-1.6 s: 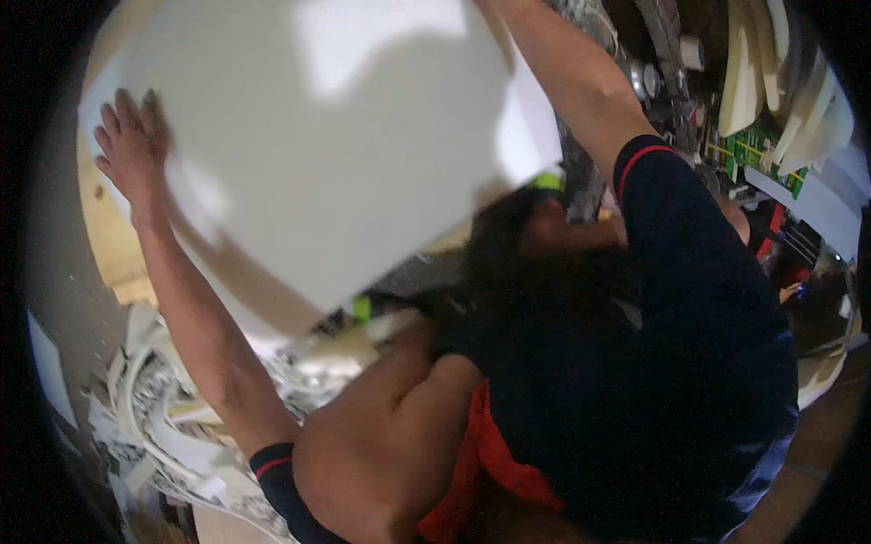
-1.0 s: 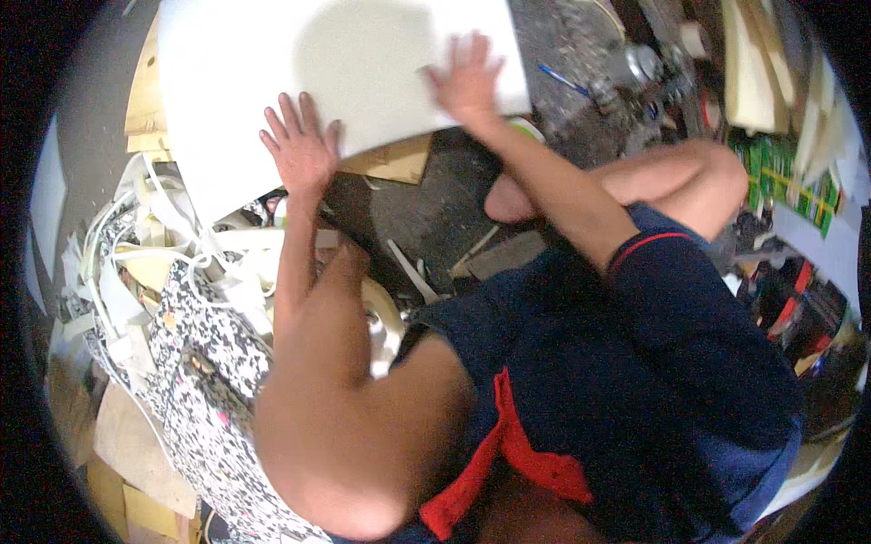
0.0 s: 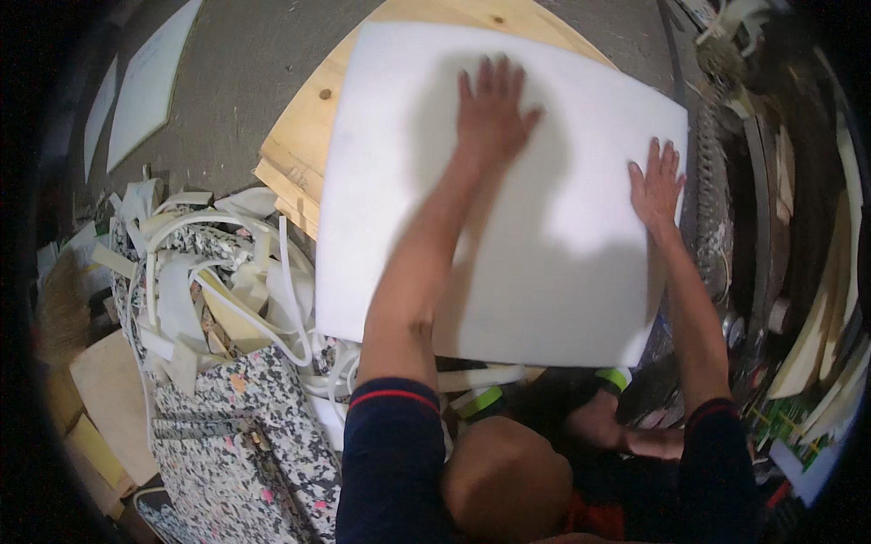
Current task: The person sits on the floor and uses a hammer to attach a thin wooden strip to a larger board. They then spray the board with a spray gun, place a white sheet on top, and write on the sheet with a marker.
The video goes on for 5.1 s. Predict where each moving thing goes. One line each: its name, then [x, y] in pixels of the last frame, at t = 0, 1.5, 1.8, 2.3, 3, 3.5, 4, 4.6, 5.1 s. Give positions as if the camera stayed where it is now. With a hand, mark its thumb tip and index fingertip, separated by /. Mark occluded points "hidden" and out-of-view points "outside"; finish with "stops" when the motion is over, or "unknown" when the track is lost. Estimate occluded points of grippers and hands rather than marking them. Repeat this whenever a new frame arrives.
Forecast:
white foam sheet: [504, 204] [504, 204] [504, 204] [504, 204] [504, 204] [504, 204] [512, 223] [639, 289] [104, 104]
plywood board: hidden hidden hidden hidden hidden hidden hidden [670, 457] outside
left hand: [533, 113]/[514, 71] [533, 78]/[541, 50] [535, 72]/[530, 39] [612, 198]/[620, 168] [378, 204]/[331, 186] [373, 300]/[325, 300] [557, 356]/[574, 322] [521, 471]/[553, 505] outside
right hand: [632, 164]/[657, 140] [608, 85]/[628, 68] [648, 187]/[678, 180] [615, 257]/[646, 226] [617, 235]/[644, 209] [623, 283]/[660, 265] [647, 282]/[653, 282] [792, 438]/[834, 279] unknown

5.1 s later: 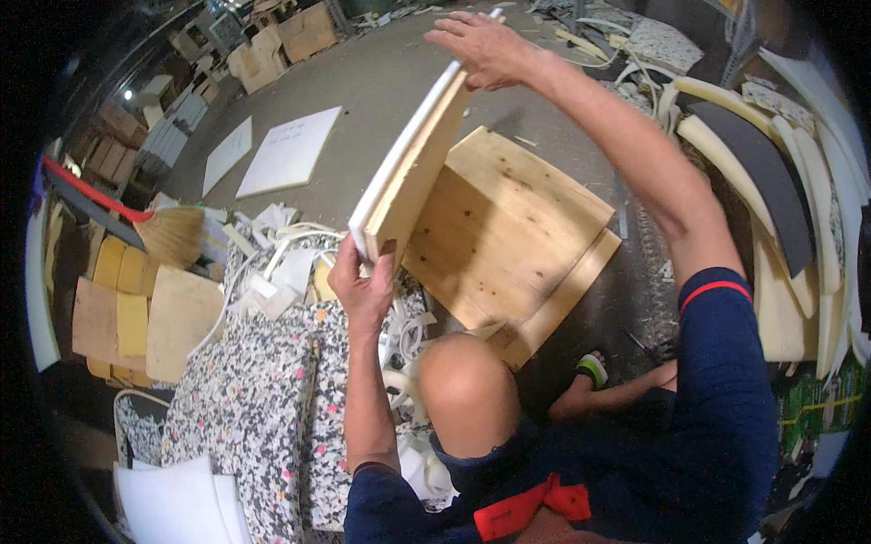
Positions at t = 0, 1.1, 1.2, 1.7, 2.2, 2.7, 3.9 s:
white foam sheet: [408, 139] [368, 60] [383, 45] [373, 20] [376, 19] [383, 43] [471, 97]
plywood board: [422, 170] [447, 193] [446, 183] [435, 164] [435, 157] [446, 170] [456, 233]
long knife with wooden handle: hidden hidden hidden [630, 445] [624, 431] hidden [398, 200]
left hand: [385, 249]/[364, 227] [263, 201]/[257, 210] [259, 196]/[251, 202] [246, 173]/[242, 176] [244, 168]/[243, 164] [253, 188]/[254, 185] [299, 221]/[280, 200]

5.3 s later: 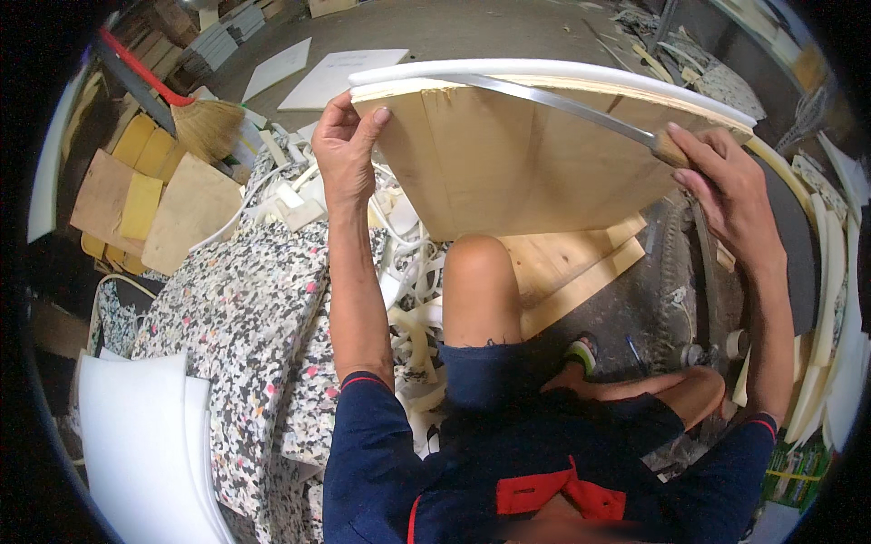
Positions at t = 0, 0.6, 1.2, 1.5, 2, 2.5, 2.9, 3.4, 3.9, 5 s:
white foam sheet: [558, 69] [565, 60] [562, 62] [573, 63] [584, 66] [583, 73] [586, 72] [601, 67] [587, 23] [480, 171]
plywood board: [531, 163] [541, 157] [547, 153] [553, 155] [565, 158] [565, 158] [561, 159] [571, 149] [542, 134] hidden
long knife with wooden handle: [578, 109] [655, 125] [705, 143] [700, 130] [756, 172] [773, 188] [761, 167] [778, 386] [602, 475] hidden
thin white foam strip: hidden [558, 51] [558, 51] [558, 51] [558, 51] [558, 51] [558, 51] [522, 42] hidden hidden
left hand: [384, 113]/[364, 89] [381, 97]/[368, 67] [367, 100]/[358, 75] [359, 99]/[352, 71] [346, 104]/[343, 74] [342, 107]/[337, 78] [343, 105]/[340, 78] [333, 83]/[302, 42] [355, 101]/[338, 85] [349, 41]/[367, 44]
right hand: [681, 172]/[671, 127] [726, 193]/[725, 153] [759, 213]/[762, 182] [753, 201]/[756, 169] [788, 240]/[793, 215] [797, 258]/[804, 235] [786, 229]/[792, 207] [750, 429]/[760, 425] [572, 498]/[576, 502] [596, 262]/[590, 281]

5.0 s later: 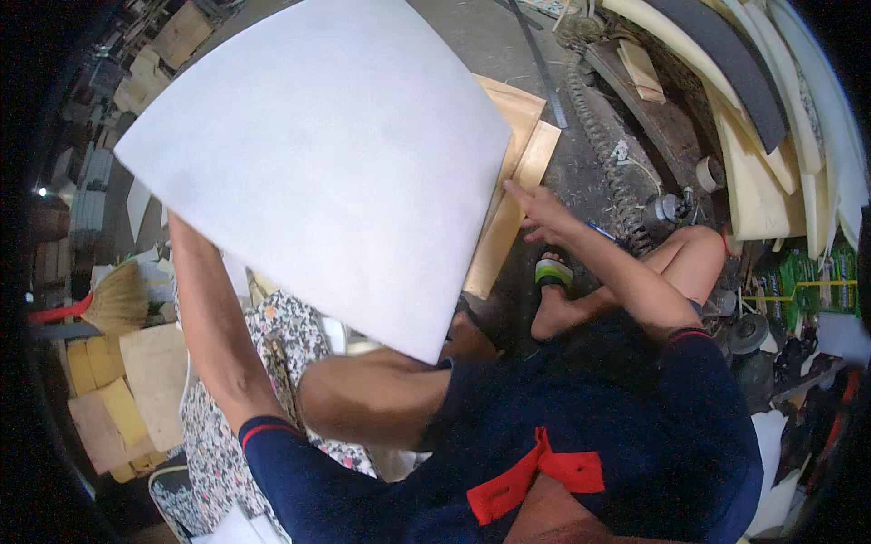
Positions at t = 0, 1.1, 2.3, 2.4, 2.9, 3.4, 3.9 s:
white foam sheet: [333, 170] [391, 164] stops
blue marker pen: [602, 231] [570, 185] [434, 195] [412, 220] [416, 177] [384, 123] [350, 125]
dark blue marker cap: hidden hidden [426, 220] [405, 246] [412, 248] [437, 217] [449, 222]
left hand: [136, 166]/[158, 146] [268, 258]/[271, 268] [411, 256]/[396, 258] [416, 253]/[401, 251] [414, 250]/[412, 260] [448, 224]/[431, 221] [456, 225]/[438, 229]
right hand: [505, 183]/[515, 199] [560, 188]/[572, 192] [430, 199]/[433, 201] [406, 220]/[412, 223] [411, 171]/[416, 178] [383, 129]/[383, 128] [350, 131]/[351, 131]

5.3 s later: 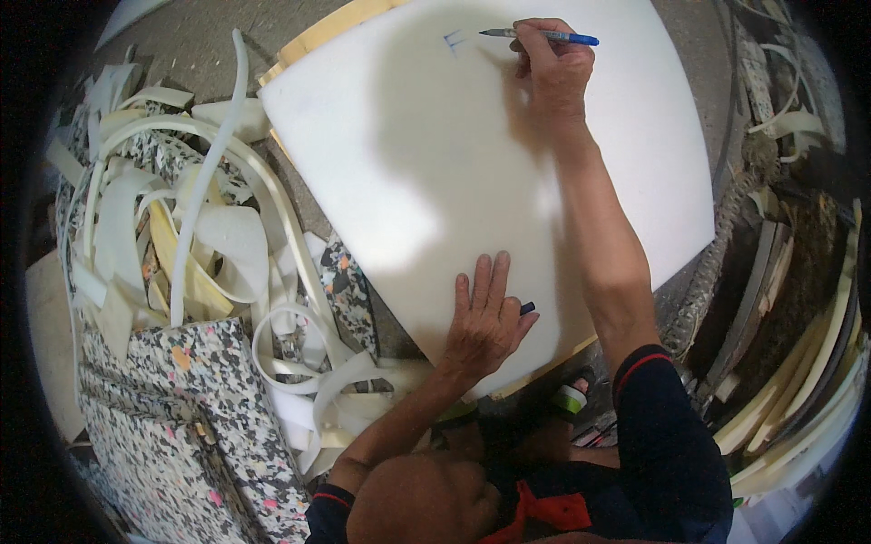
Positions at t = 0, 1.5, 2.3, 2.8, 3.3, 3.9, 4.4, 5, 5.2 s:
blue marker pen: [539, 35] [543, 27] [543, 27] [572, 32] [559, 29] [551, 31] [562, 42] [584, 36] [582, 33]
dark blue marker cap: [527, 309] [522, 311] [523, 310] [521, 311] [508, 315] [511, 169] stops
left hand: [531, 318]/[506, 310] [528, 321]/[503, 311] [528, 320]/[502, 312] [528, 320]/[501, 310] [520, 307]/[499, 297] [521, 182]/[496, 164] stops
right hand: [515, 27]/[512, 26] [526, 22]/[520, 20] [532, 19]/[522, 23] [556, 26]/[550, 24] [545, 28]/[539, 23] [532, 34]/[533, 26] [551, 32]/[542, 33] [576, 29]/[563, 28] [577, 27]/[566, 23]

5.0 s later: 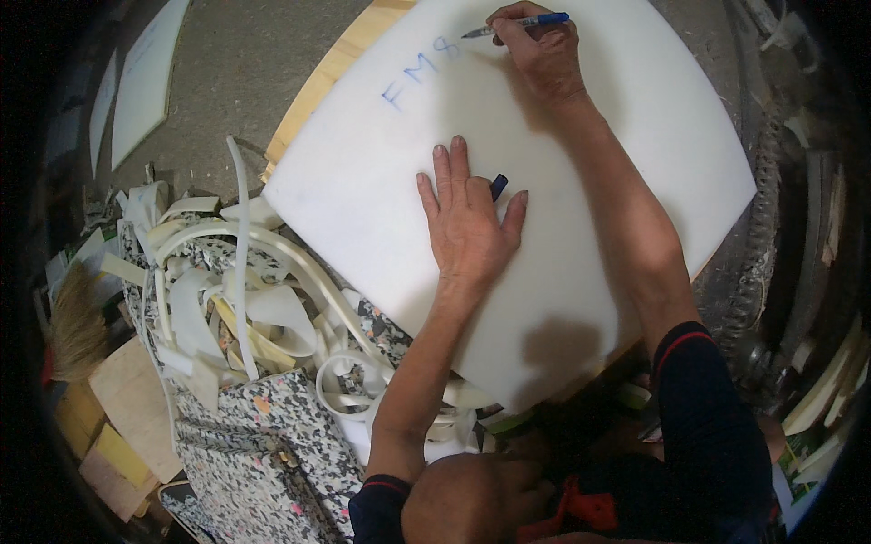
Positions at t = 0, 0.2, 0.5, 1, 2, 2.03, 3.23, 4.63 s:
blue marker pen: [516, 24] [513, 23] [506, 22] [502, 22] [549, 20] [551, 29] [575, 94] [533, 2]
dark blue marker cap: [498, 186] [498, 186] [498, 187] [500, 186] [500, 185] [502, 184] hidden [552, 182]
right hand: [501, 23]/[493, 25] [502, 20]/[494, 19] [491, 24]/[484, 21] [494, 20]/[487, 19] [524, 19]/[518, 18] [528, 23]/[522, 20] [557, 85]/[557, 89] [510, 5]/[507, 2]

